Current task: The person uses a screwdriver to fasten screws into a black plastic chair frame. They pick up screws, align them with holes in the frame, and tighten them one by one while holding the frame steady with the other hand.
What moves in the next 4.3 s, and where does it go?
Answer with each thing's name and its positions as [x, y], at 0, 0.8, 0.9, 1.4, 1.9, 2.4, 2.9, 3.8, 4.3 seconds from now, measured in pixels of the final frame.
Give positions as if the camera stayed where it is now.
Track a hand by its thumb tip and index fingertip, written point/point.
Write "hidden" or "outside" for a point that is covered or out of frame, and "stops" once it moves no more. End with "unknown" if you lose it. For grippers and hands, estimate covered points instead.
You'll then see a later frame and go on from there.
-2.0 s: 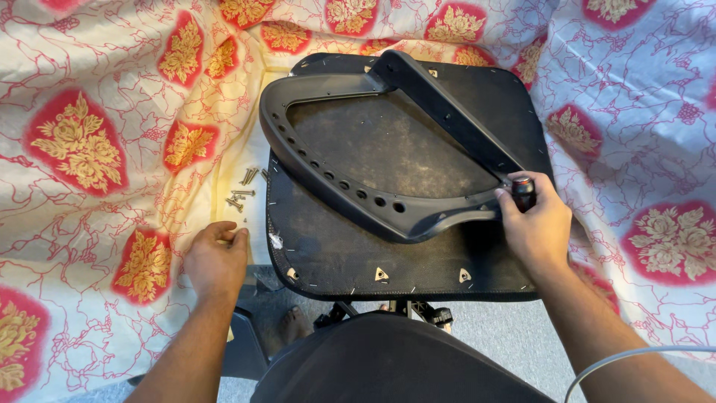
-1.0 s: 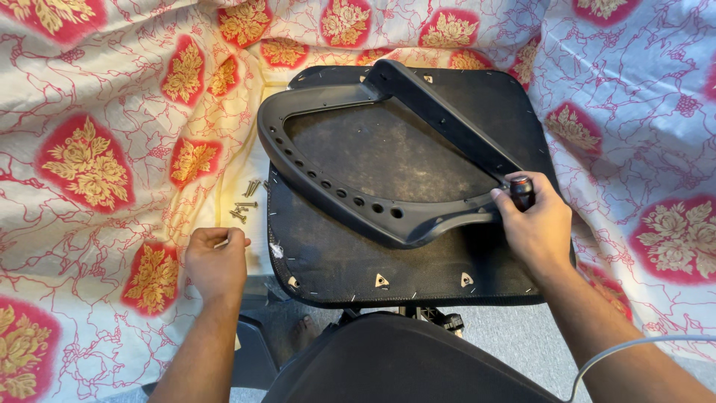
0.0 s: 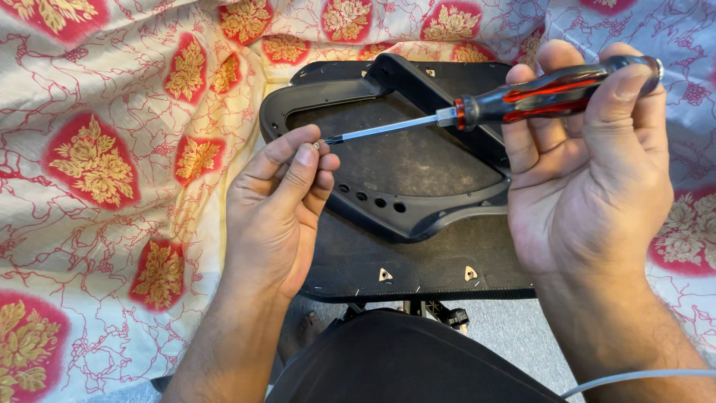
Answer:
red and black screwdriver: [498, 106] [489, 131] [493, 132] [492, 133] [505, 115] [603, 137] [560, 148] [552, 157] [553, 161]
small metal screw: [317, 146] [329, 144] [333, 143] [335, 130] [340, 118] [468, 141] [483, 178] [480, 180] [480, 184]
left hand: [306, 156]/[312, 135] [324, 150]/[325, 132] [326, 152]/[329, 130] [331, 137]/[333, 118] [337, 130]/[338, 101] [404, 194]/[398, 164] [478, 221]/[454, 179] [472, 215]/[449, 190] [472, 213]/[450, 191]
right hand: [634, 90]/[608, 83] [604, 118]/[595, 112] [610, 117]/[601, 104] [604, 121]/[602, 93] [613, 99]/[625, 67] [678, 142]/[697, 123] [572, 138]/[625, 115] [559, 148]/[605, 130] [561, 154]/[604, 136]

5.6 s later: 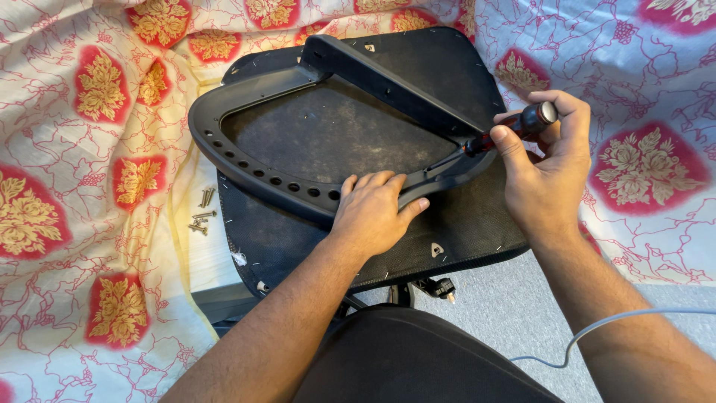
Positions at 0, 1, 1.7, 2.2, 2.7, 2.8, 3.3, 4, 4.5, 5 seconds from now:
red and black screwdriver: [490, 138] [476, 131] [486, 127] [475, 137] [466, 143] [466, 147] [456, 143] [455, 144] [460, 150] [456, 142]
left hand: [426, 204]/[402, 182] [431, 200]/[401, 174] [419, 175]/[413, 175] [414, 183]/[416, 180] [406, 179]/[417, 178] [407, 179]/[418, 177] [409, 179]/[421, 181] [410, 178]/[416, 178] [409, 181]/[417, 180] [407, 184]/[416, 181]
right hand: [497, 129]/[536, 105] [483, 117]/[512, 70] [498, 116]/[529, 64] [484, 128]/[513, 74] [480, 132]/[498, 83] [482, 138]/[502, 93] [453, 144]/[472, 91] [467, 144]/[477, 90] [463, 136]/[480, 84] [463, 149]/[472, 85]

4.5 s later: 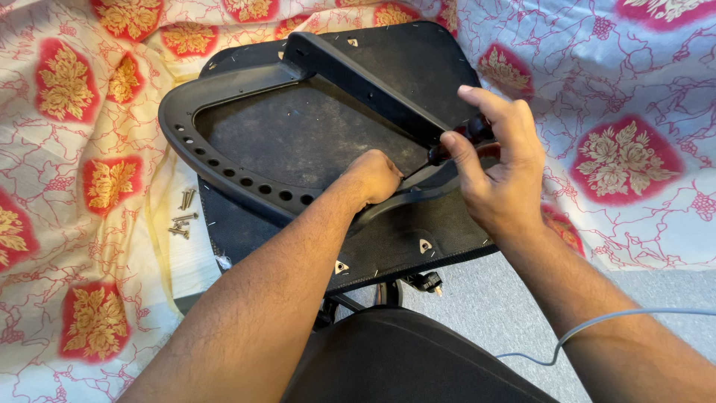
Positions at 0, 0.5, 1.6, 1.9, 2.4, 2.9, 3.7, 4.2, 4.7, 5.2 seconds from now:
red and black screwdriver: [445, 148] [441, 140] [443, 139] [446, 133] [444, 134] [437, 136] [445, 143] [444, 136] [442, 136] [453, 145]
right hand: [449, 134]/[465, 81] [448, 147]/[456, 81] [452, 143]/[460, 82] [453, 126]/[462, 71] [450, 145]/[462, 92] [441, 150]/[445, 85] [437, 149]/[459, 96] [443, 142]/[461, 91] [445, 143]/[456, 86] [459, 143]/[475, 100]

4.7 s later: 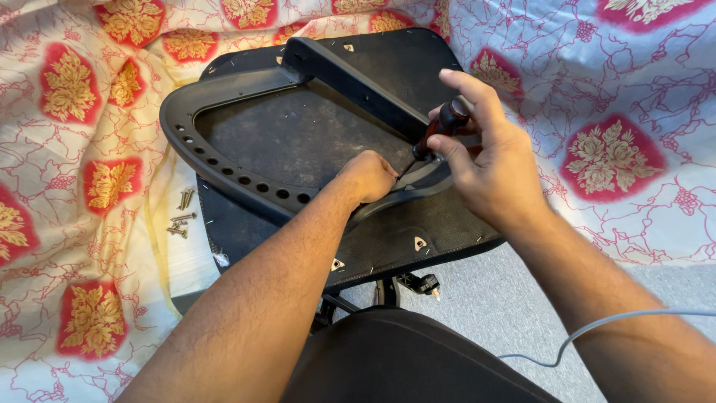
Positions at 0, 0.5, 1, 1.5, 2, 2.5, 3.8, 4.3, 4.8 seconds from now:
red and black screwdriver: [433, 137] [444, 145] [496, 122] [457, 141] [459, 153] [460, 158] [442, 159] [440, 157] [420, 143]
black plastic chair armrest frame: [365, 97] [365, 97] [366, 94] [363, 101] [365, 102] [372, 93] [377, 89] stops
small metal screw: [397, 179] [397, 183] [400, 173] [405, 182] [407, 177] [419, 166] hidden hidden hidden
small metal screw: hidden hidden hidden hidden hidden hidden [177, 244] [156, 257] [302, 176]
left hand: [390, 182]/[397, 180] [386, 183]/[392, 175] [392, 165]/[397, 140] [343, 229]/[319, 187] [354, 205]/[327, 195] [379, 233]/[347, 190] [182, 250]/[172, 253] [166, 238]/[157, 243] [289, 179]/[288, 166]
right hand: [437, 144]/[446, 88] [450, 143]/[464, 101] [508, 119]/[555, 74] [471, 133]/[516, 91] [475, 145]/[516, 106] [474, 154]/[514, 117] [456, 151]/[495, 112] [456, 151]/[493, 116] [458, 133]/[498, 87]

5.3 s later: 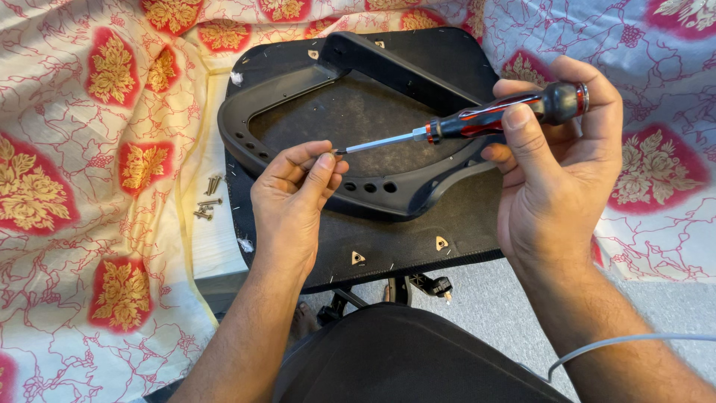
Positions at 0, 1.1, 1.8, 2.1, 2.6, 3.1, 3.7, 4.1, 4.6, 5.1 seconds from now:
red and black screwdriver: [463, 124] [463, 134] [548, 142] [583, 151] [580, 151] [571, 149] [532, 145] [506, 141] [503, 143] [501, 146]
small metal screw: [336, 151] [344, 141] [447, 126] [480, 126] [480, 127] [448, 136] [427, 134] [402, 135] [399, 137] [396, 136]
left hand: [329, 159]/[329, 148] [336, 158]/[335, 135] [377, 149]/[377, 136] [419, 143]/[426, 135] [435, 145]/[435, 142] [440, 145]/[442, 144] [430, 137]/[431, 135] [399, 135]/[402, 131] [394, 138]/[399, 135] [392, 137]/[397, 133]
right hand: [519, 108]/[561, 64] [521, 122]/[552, 77] [597, 141]/[643, 116] [635, 152]/[686, 130] [630, 153]/[679, 129] [622, 148]/[668, 123] [579, 144]/[619, 114] [553, 136]/[590, 102] [549, 137]/[583, 105] [558, 141]/[578, 112]

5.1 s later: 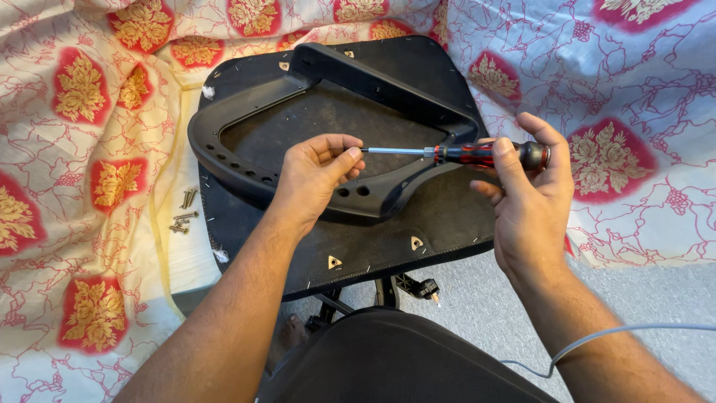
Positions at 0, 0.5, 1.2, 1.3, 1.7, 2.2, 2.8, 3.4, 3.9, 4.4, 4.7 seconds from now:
red and black screwdriver: [456, 153] [452, 158] [411, 158] [406, 154] [397, 153] [394, 150] [387, 144] [381, 147] [380, 146] [375, 146] [372, 147]
small metal screw: [359, 150] [356, 155] [349, 183] [347, 182] [344, 187] [342, 186] stops
left hand: [355, 151]/[360, 147] [357, 159]/[360, 147] [348, 200]/[337, 183] [349, 199]/[338, 186] [353, 202]/[342, 194] [353, 201]/[343, 193] [356, 198]/[340, 192] [352, 190]/[339, 190] [350, 192]/[338, 188] [377, 236]/[336, 195] [378, 233]/[337, 193]
right hand: [505, 146]/[522, 118] [503, 153]/[516, 131] [422, 155]/[436, 111] [416, 150]/[429, 106] [406, 147]/[415, 102] [398, 146]/[408, 100] [391, 139]/[401, 83] [389, 144]/[401, 93] [394, 149]/[404, 94] [379, 147]/[385, 94] [382, 154]/[386, 105]

